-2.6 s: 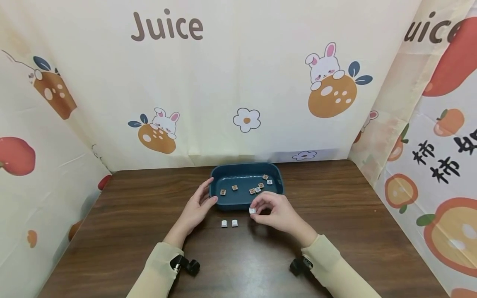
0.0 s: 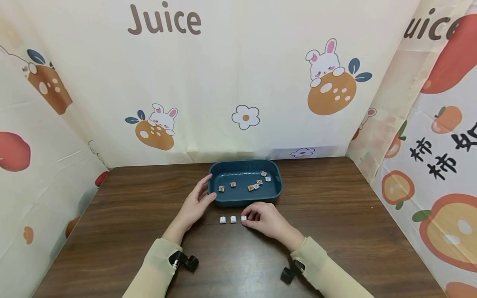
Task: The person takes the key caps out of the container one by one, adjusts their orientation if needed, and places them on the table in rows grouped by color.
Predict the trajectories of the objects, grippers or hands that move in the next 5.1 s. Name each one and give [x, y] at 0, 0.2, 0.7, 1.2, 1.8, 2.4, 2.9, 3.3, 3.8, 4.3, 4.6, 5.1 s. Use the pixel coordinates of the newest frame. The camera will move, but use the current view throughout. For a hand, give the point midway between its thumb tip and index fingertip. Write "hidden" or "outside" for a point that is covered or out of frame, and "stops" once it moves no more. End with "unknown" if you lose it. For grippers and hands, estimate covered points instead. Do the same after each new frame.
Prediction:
right hand: [243, 221] [242, 221] [242, 221] [242, 221] [243, 221] [243, 220] [245, 218] [253, 202] [252, 180] [253, 183] [250, 184] [243, 181]

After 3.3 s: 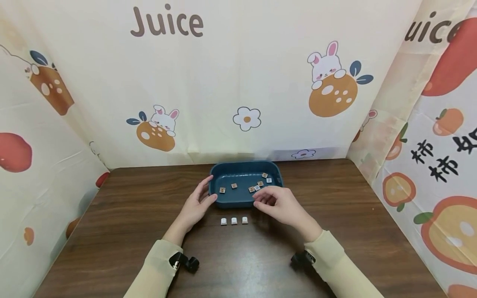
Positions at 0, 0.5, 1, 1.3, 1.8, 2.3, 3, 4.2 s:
white keycap: [257, 188] [257, 188] [256, 187] [254, 187] [251, 185] [247, 183] stops
right hand: [255, 204] [253, 182] [254, 185] [251, 185] [244, 183] [246, 184] [245, 186] [242, 184]

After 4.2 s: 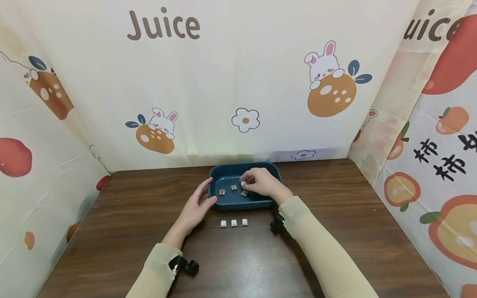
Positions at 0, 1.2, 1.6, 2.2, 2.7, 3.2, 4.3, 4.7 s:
white keycap: [243, 184] [244, 176] [246, 175] [256, 186] [259, 197] [262, 213] [256, 222] [255, 221]
right hand: [241, 185] [244, 179] [247, 177] [255, 188] [259, 201] [263, 217] [256, 225] [255, 225]

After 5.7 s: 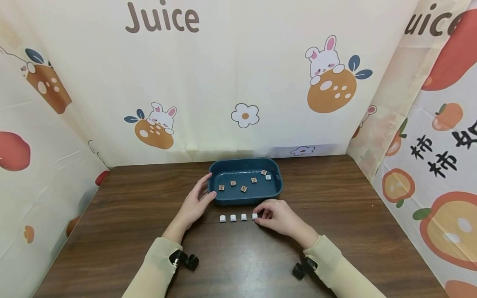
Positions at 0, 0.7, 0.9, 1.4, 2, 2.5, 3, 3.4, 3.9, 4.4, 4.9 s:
white keycap: [268, 177] [268, 177] hidden hidden hidden [246, 183] [245, 183] [245, 183] [246, 184] [246, 182] [244, 180]
brown keycap: [254, 180] [254, 180] [254, 180] [252, 181] [249, 183] [240, 183] stops
brown keycap: [264, 172] [264, 172] [264, 172] [264, 172] [257, 175] [252, 177] [252, 178] hidden hidden hidden hidden
right hand: [255, 219] [257, 198] [252, 185] [251, 174] [248, 176] [242, 181] [244, 181] [243, 183] [242, 186] [242, 184] [241, 181]

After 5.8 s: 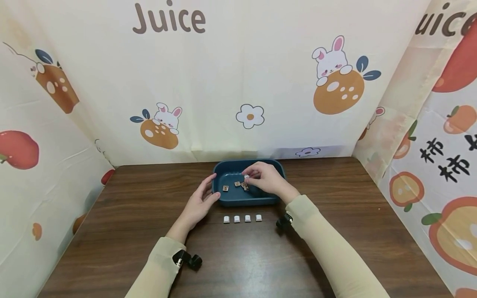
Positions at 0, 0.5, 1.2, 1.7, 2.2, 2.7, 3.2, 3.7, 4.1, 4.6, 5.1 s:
white keycap: [247, 177] [246, 176] [257, 184] [260, 189] [266, 198] [271, 210] [270, 215] stops
right hand: [244, 179] [245, 176] [255, 186] [259, 193] [265, 201] [270, 213] [270, 218] stops

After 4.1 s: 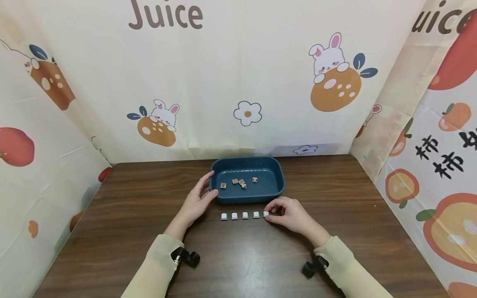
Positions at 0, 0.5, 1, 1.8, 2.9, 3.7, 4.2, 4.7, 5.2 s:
right hand: [266, 217] [266, 216] [267, 216] [268, 214] [263, 191] [227, 174] [222, 183] [221, 186] [221, 188]

